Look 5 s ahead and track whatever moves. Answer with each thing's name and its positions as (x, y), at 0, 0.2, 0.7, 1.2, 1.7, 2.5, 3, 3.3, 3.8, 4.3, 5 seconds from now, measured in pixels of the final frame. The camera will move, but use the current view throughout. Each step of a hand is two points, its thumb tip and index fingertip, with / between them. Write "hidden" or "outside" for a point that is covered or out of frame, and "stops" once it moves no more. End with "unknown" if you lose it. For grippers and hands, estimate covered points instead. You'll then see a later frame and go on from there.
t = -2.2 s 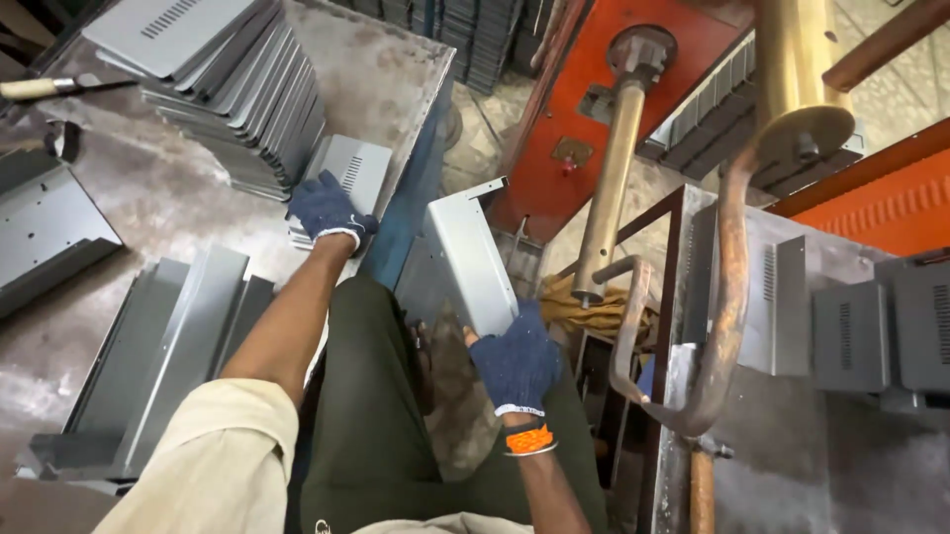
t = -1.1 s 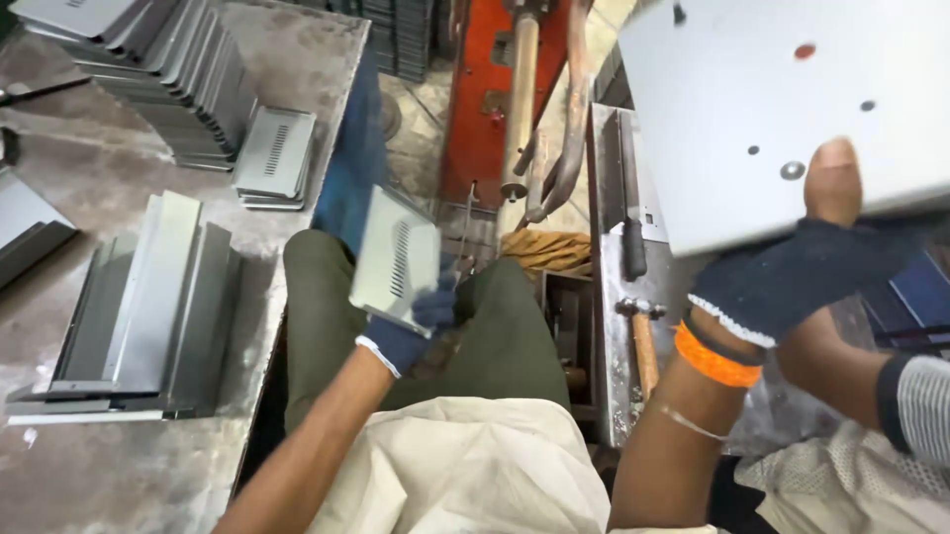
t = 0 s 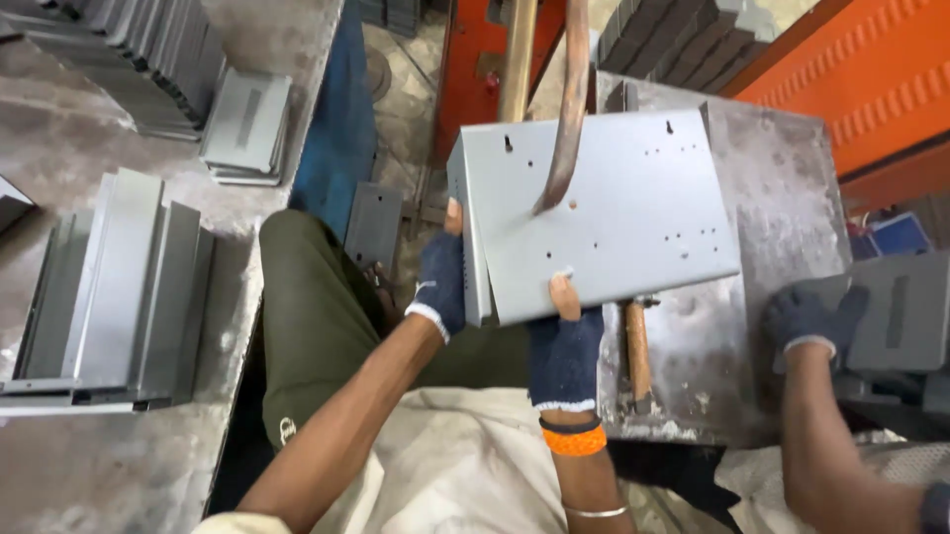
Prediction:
grey sheet-metal chassis: (597, 211) (593, 204) (620, 136) (623, 125) (627, 134) (618, 141) (628, 140) (630, 143) (631, 140) (629, 137) (630, 109)
grey vented end plate: (472, 234) (463, 219) (494, 162) (499, 150) (505, 161) (567, 254) (567, 249) (569, 252) (567, 252) (566, 249) (600, 238)
left hand: (454, 199)/(473, 223) (459, 197)/(476, 207) (534, 269)/(475, 141) (537, 257)/(485, 132) (536, 247)/(484, 137) (505, 177)/(530, 154) (509, 186)/(531, 163) (507, 181)/(531, 154) (514, 178)/(534, 156) (511, 171)/(533, 155) (559, 217)/(547, 162)
right hand: (553, 289)/(553, 268) (558, 291)/(543, 264) (594, 208)/(602, 194) (597, 201)/(587, 186) (598, 207)/(602, 197) (670, 202)/(662, 187) (679, 212)/(674, 195) (682, 217)/(675, 202) (676, 205)/(674, 193) (675, 209)/(667, 195) (686, 178)/(680, 164)

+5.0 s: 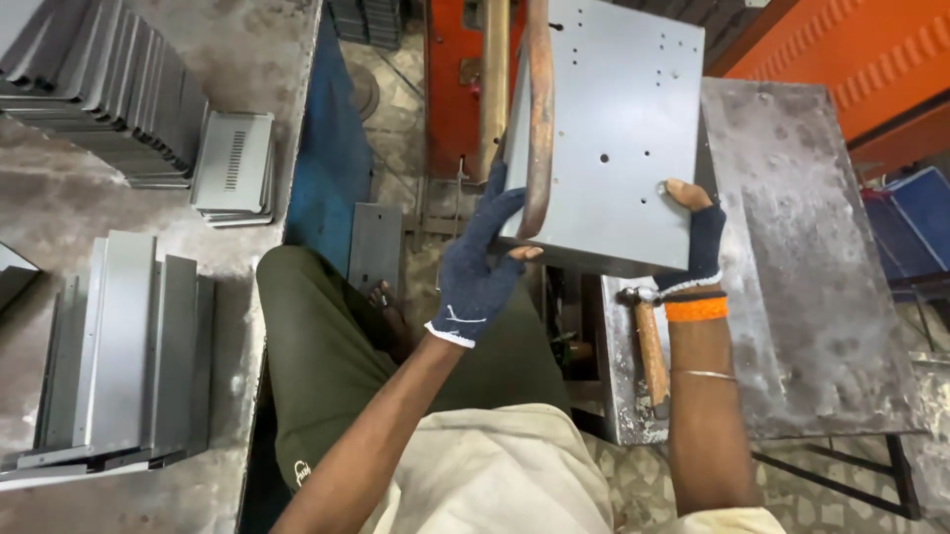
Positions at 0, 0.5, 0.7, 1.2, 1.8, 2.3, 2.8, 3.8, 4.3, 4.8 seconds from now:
grey sheet-metal chassis: (609, 131) (597, 128) (579, 127) (548, 136) (526, 114) (579, 197) (565, 187) (561, 209) (546, 209) (563, 207)
grey vented end plate: (591, 261) (580, 260) (559, 259) (509, 260) (488, 238) (492, 268) (504, 275) (506, 289) (488, 282) (480, 266)
wooden-handled ball-peen hammer: (649, 341) (649, 341) (649, 341) (649, 341) (649, 341) (649, 341) (696, 336) (658, 366) (632, 328) (642, 343)
left hand: (544, 248)/(526, 196) (527, 243)/(486, 182) (503, 247)/(469, 184) (456, 238)/(428, 186) (435, 221)/(403, 172) (524, 271)/(498, 211) (524, 262)/(483, 221) (528, 263)/(478, 229) (481, 266)/(461, 243) (509, 251)/(458, 183)
right hand: (675, 191)/(668, 177) (673, 195)/(665, 185) (648, 190)/(641, 181) (614, 203)/(603, 187) (594, 187)/(578, 168) (581, 250)/(578, 240) (645, 307)/(657, 300) (608, 331)/(607, 305) (607, 301)/(618, 296) (646, 246)/(668, 220)

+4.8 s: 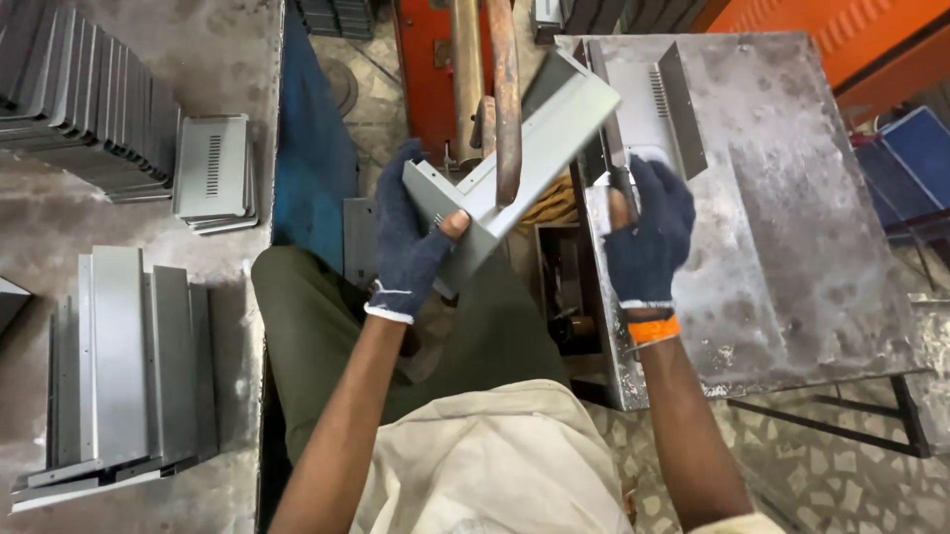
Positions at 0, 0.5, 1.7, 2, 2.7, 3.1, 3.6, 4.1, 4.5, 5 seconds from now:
grey sheet-metal chassis: (520, 163) (571, 202) (602, 182) (595, 177) (589, 172) (602, 180) (505, 281) (524, 288) (367, 160) (359, 142)
grey vented end plate: (445, 231) (459, 205) (465, 211) (463, 204) (467, 200) (478, 214) (501, 269) (524, 277) (502, 218) (504, 207)
left hand: (470, 213)/(414, 151) (480, 205)/(455, 127) (474, 239)/(464, 157) (477, 226)/(464, 150) (452, 163)/(475, 134) (442, 176)/(462, 148) (409, 265)/(415, 256) (414, 234)/(407, 282) (457, 181)/(436, 182) (455, 153)/(439, 147)
right hand: (609, 195)/(628, 166) (547, 138)/(575, 173) (558, 136)/(590, 165) (557, 134)/(585, 156) (558, 133)/(577, 153) (555, 139)/(582, 167) (598, 234)/(603, 280) (623, 234)/(612, 236) (498, 243)/(515, 161) (486, 221)/(506, 159)

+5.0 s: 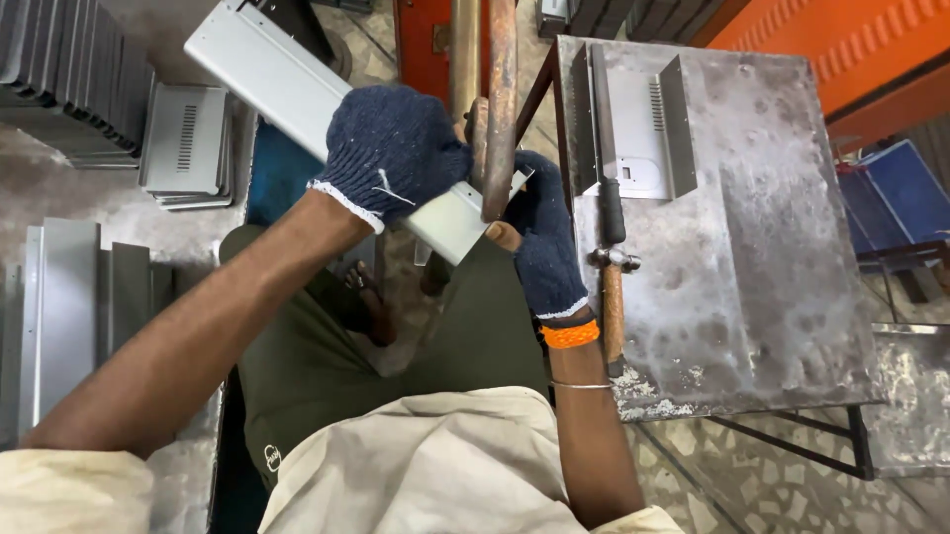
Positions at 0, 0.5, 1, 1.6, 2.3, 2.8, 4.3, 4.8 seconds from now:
grey sheet-metal chassis: (353, 126) (359, 135) (371, 134) (378, 123) (365, 152) (392, 270) (778, 315) (778, 315)
grey vented end plate: (500, 208) (501, 211) (511, 212) (509, 186) (504, 215) (548, 310) (710, 323) (710, 323)
left hand: (454, 146)/(437, 138) (461, 154)/(440, 141) (464, 142)/(446, 128) (471, 127)/(447, 120) (459, 167)/(434, 173) (517, 276)/(491, 314) (609, 303)/(587, 322) (207, 268)/(149, 242)
right hand: (482, 223)/(507, 159) (479, 229)/(511, 171) (510, 231)/(521, 163) (559, 169)/(510, 150) (513, 225)/(533, 155) (592, 304)/(584, 244) (617, 287)/(624, 287) (374, 281)/(377, 276)

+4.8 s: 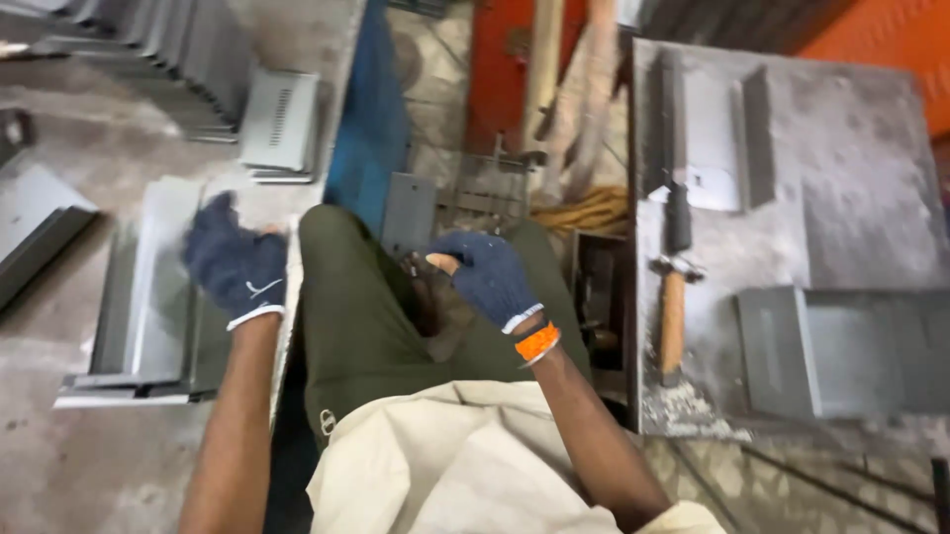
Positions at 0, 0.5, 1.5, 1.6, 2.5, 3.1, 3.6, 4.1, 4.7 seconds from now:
grey sheet-metal chassis: (151, 289) (142, 208) (388, 72) (394, 75) (385, 81) (866, 97) (627, 139) (645, 143) (634, 128)
grey vented end plate: (279, 122) (279, 122) (277, 101) (281, 107) (248, 172) (371, 174) (424, 170) (452, 186) (472, 182)
left hand: (279, 231)/(233, 201) (228, 228)/(202, 162) (331, 147)/(296, 114) (325, 150)/(299, 120) (256, 164)/(299, 141) (370, 175)/(416, 162) (465, 172)/(473, 141) (501, 202)/(501, 185) (510, 203)/(505, 176)
right hand: (431, 256)/(434, 252) (329, 243)/(323, 173) (391, 155)/(441, 137) (393, 153)/(445, 136) (393, 174)/(451, 144) (870, 148)/(945, 174) (634, 190)/(631, 183) (599, 195)/(601, 192) (597, 198)/(598, 185)

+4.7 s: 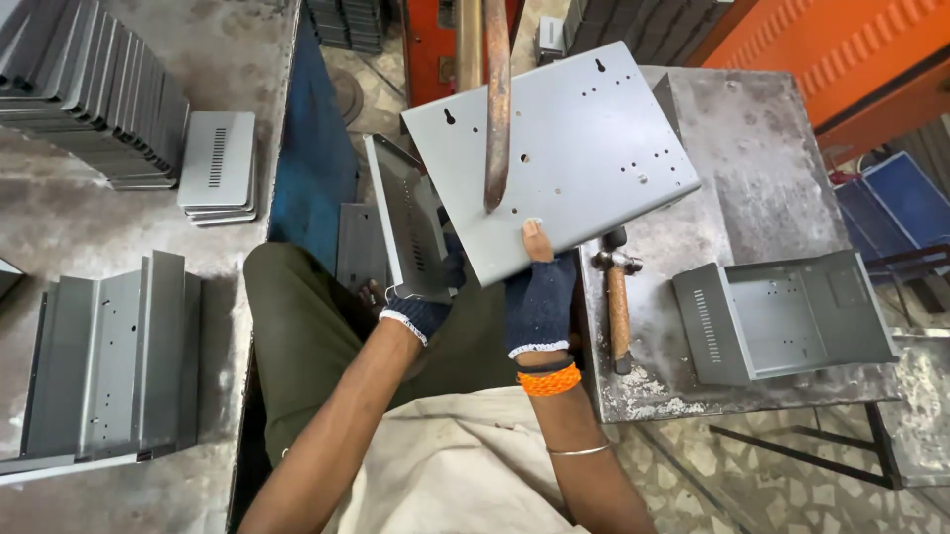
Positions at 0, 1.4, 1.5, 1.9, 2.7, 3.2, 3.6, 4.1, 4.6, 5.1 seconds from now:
grey sheet-metal chassis: (549, 160) (548, 165) (549, 171) (551, 151) (561, 138) (563, 139) (554, 136) (492, 144) stops
grey vented end plate: (410, 220) (431, 216) (431, 217) (432, 210) (444, 178) (444, 178) (463, 229) (467, 270) (475, 275) (475, 269)
left hand: (450, 236)/(442, 210) (422, 175)/(433, 210) (418, 172)/(439, 194) (489, 283)/(413, 196) (486, 261)/(419, 156) (486, 268)/(428, 169) (383, 197)/(387, 175) (429, 216)/(389, 172) (412, 229)/(405, 191) (428, 220)/(389, 181)
right hand: (526, 228)/(528, 214) (528, 244)/(518, 229) (529, 252)/(522, 231) (535, 229)/(538, 200) (539, 186)/(541, 186) (542, 199)/(542, 190) (556, 210)/(571, 192) (561, 201)/(554, 188) (570, 174)/(599, 153) (619, 194)/(655, 162)

